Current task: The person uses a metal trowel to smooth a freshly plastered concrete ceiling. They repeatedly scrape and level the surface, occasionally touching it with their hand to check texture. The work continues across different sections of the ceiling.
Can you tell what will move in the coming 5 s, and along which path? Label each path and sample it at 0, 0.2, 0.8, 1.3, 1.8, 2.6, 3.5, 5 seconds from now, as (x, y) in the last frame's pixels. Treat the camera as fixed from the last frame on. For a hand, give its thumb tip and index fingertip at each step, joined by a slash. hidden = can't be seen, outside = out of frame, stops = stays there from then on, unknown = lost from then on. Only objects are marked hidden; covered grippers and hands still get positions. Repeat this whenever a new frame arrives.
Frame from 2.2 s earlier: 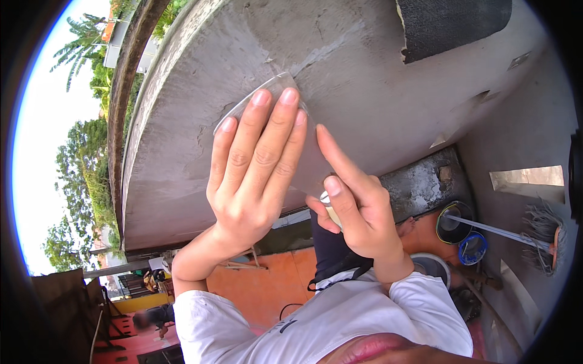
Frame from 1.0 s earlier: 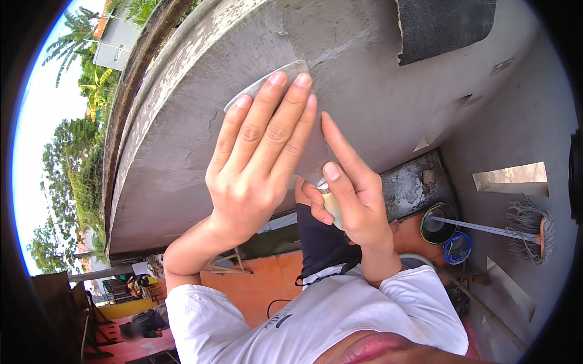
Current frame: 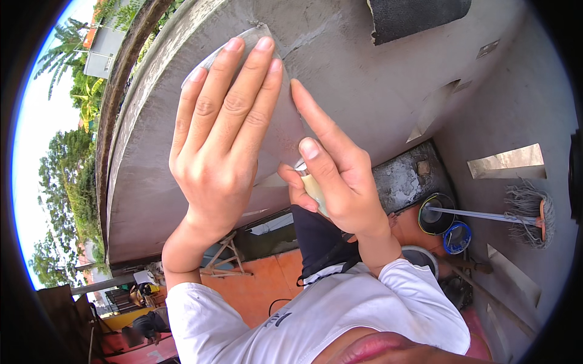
metal trowel with cream handle: (282, 127) (292, 143) (292, 142) (284, 117) (268, 112) (280, 135) (295, 134) (290, 139)
left hand: (260, 107)/(273, 74) (270, 118)/(282, 83) (266, 108)/(278, 68) (250, 89)/(278, 45) (246, 87)/(255, 43) (258, 100)/(273, 66) (277, 98)/(283, 69) (271, 105)/(280, 67)
right hand: (309, 152)/(295, 106) (309, 150)/(297, 103) (313, 143)/(301, 92) (311, 126)/(298, 73) (296, 127)/(280, 73) (304, 148)/(289, 92) (317, 143)/(301, 94) (313, 143)/(298, 91)

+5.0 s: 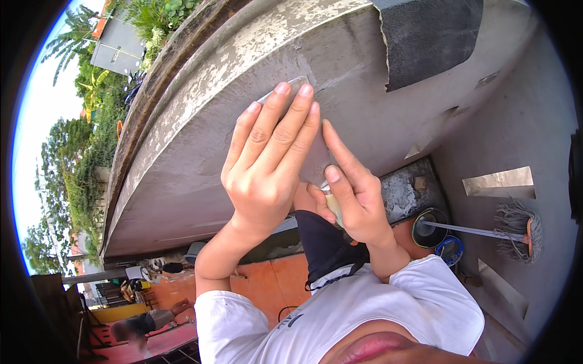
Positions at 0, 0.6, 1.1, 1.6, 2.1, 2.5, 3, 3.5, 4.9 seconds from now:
metal trowel with cream handle: (312, 162) (310, 154) (311, 153) (320, 164) (321, 159) (322, 152) (321, 144) (321, 137) hidden
left hand: (300, 134)/(310, 102) (274, 128)/(305, 92) (279, 132)/(309, 100) (303, 135)/(319, 116) (289, 129)/(318, 100) (288, 122)/(316, 92) (300, 112)/(322, 88) (297, 105)/(312, 73) (324, 97)/(329, 60)
right hand: (330, 167)/(320, 121) (329, 163)/(315, 116) (331, 167)/(318, 121) (335, 171)/(325, 132) (336, 165)/(327, 123) (338, 158)/(326, 113) (337, 154)/(331, 108) (333, 142)/(322, 93) (419, 238)/(420, 234)

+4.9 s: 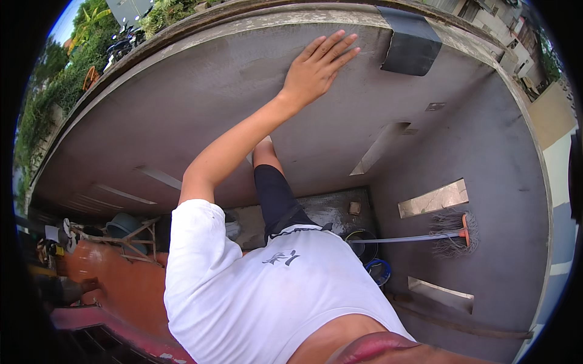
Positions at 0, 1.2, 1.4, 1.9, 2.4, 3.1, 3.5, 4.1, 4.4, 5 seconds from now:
metal trowel with cream handle: hidden hidden hidden (363, 205) (286, 147) (269, 125) (262, 125) (258, 125) stops
left hand: (336, 68)/(352, 46) (375, 236)/(384, 234) (369, 231)/(378, 230) (345, 198)/(350, 186) (288, 174)/(285, 155) (279, 152)/(281, 141) (277, 153)/(283, 143) (268, 152)/(279, 143) (263, 152)/(276, 144) (259, 150)/(274, 144)
right hand: (353, 244)/(354, 241) (355, 249)/(357, 246) (356, 250)/(358, 248) (363, 209)/(372, 197) (297, 155)/(289, 142) (248, 119)/(252, 123) (245, 117)/(242, 122) (242, 113)/(245, 125) stops

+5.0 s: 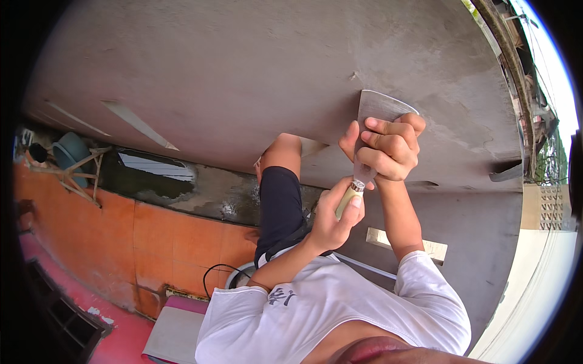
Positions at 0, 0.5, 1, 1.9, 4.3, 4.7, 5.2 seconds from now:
metal trowel with cream handle: (368, 157) (366, 156) (358, 142) (348, 133) (338, 136) (339, 101) (328, 110)
left hand: (359, 197)/(368, 188) (353, 198)/(363, 189) (346, 190)/(357, 179) (338, 187)/(349, 171) (317, 188)/(332, 177) (316, 171)/(332, 154) (305, 169)/(322, 150)
right hand: (358, 122)/(364, 154) (354, 120)/(360, 153) (341, 103)/(350, 135) (327, 85)/(342, 125) (325, 81)/(331, 124) (320, 55)/(328, 94) (304, 64)/(317, 102)

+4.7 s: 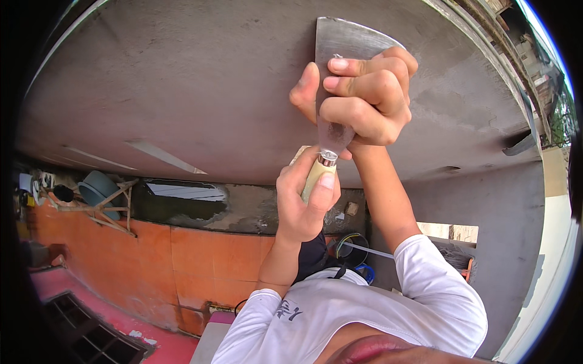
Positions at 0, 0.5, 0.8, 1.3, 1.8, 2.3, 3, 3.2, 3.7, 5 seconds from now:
metal trowel with cream handle: (339, 115) (332, 123) (227, 204) (208, 215) (197, 240) (309, 228) (315, 279) (324, 260) (348, 166) (316, 191)
left hand: (330, 179)/(343, 160) (322, 178)/(335, 158) (234, 226)/(239, 215) (220, 232)/(222, 220) (209, 253)/(210, 239) (297, 252)/(300, 243) (291, 299)/(304, 280) (302, 273)/(320, 256) (349, 167)/(361, 140) (308, 206)/(321, 200)
right hand: (313, 77)/(326, 112) (302, 87)/(319, 120) (356, 140)/(363, 130) (244, 165)/(218, 146) (278, 198)/(275, 196) (348, 282)/(335, 283) (305, 286)/(301, 270) (323, 272)/(329, 255) (348, 193)/(354, 154) (323, 214)/(324, 196)

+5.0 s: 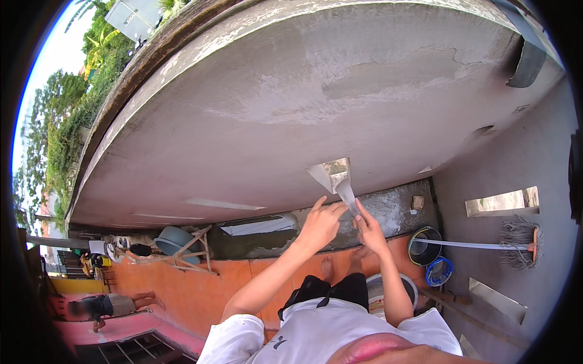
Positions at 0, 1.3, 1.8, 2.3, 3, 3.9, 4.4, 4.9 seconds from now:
metal trowel with cream handle: (350, 201) (408, 248) (442, 173) (439, 123) (447, 118) (454, 110) (450, 122) (452, 119)
left hand: (336, 219)/(346, 211) (288, 108)/(303, 75) (450, 202)/(459, 191) (474, 156)/(453, 140) (458, 147)/(458, 137) (477, 147)/(468, 133) (462, 156)/(463, 145) (471, 158)/(468, 145)
right hand: (361, 222)/(360, 204) (407, 255)/(405, 254) (451, 188)/(430, 176) (451, 155)/(427, 164) (448, 149)/(440, 168) (464, 142)/(447, 167) (457, 155)/(441, 176) (459, 151)/(442, 171)

